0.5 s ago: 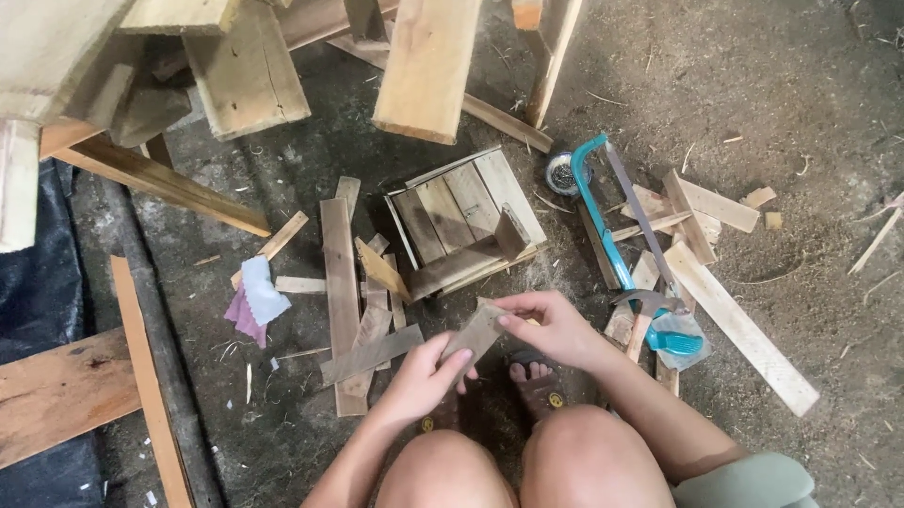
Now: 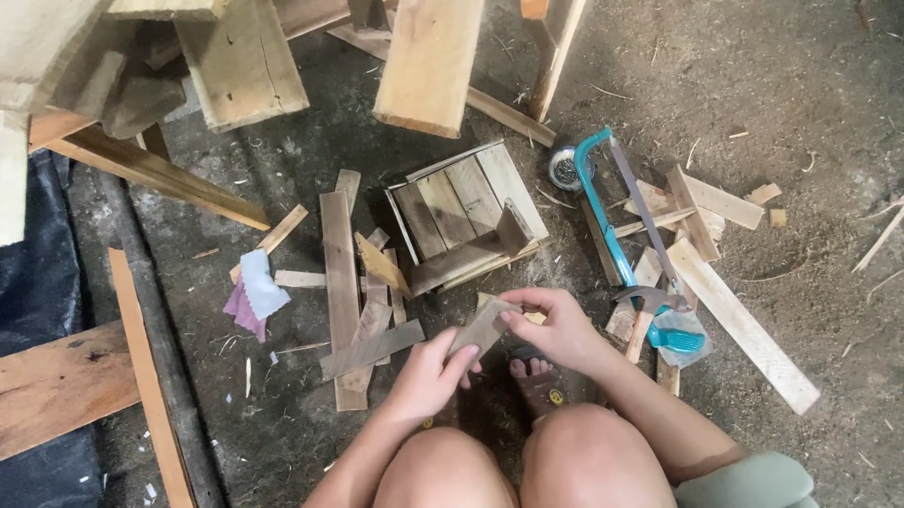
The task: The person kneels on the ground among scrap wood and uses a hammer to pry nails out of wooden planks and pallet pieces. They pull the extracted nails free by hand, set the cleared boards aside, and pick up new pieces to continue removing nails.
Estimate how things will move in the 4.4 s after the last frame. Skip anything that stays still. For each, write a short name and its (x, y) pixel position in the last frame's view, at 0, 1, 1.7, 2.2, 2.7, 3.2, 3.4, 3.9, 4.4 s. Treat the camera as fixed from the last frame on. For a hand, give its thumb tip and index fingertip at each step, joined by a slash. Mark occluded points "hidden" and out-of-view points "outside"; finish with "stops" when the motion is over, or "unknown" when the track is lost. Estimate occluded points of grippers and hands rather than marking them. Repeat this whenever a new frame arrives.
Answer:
short brown wooden slat: (480, 330) (491, 299) (368, 356) (329, 346) (307, 363) (298, 365) stops
thin grey wooden slat: (371, 350) (371, 350) (371, 350) (371, 350) (371, 350) (382, 346) (389, 347) (396, 345) (396, 345)
left hand: (470, 352)/(477, 350) (380, 326)/(398, 313) (328, 392)/(326, 387) (321, 399)/(321, 391) (293, 413)/(290, 414) (359, 372)/(335, 365) (371, 373)/(366, 382) (365, 374)/(356, 365) (385, 375)/(373, 373)
right hand: (510, 320)/(498, 306) (570, 268)/(566, 268) (543, 344)/(544, 344) (555, 364)/(555, 361) (549, 364)/(550, 372) (552, 366)/(552, 373) (552, 368)/(555, 371) (553, 361)/(553, 369) (551, 350)/(559, 346)

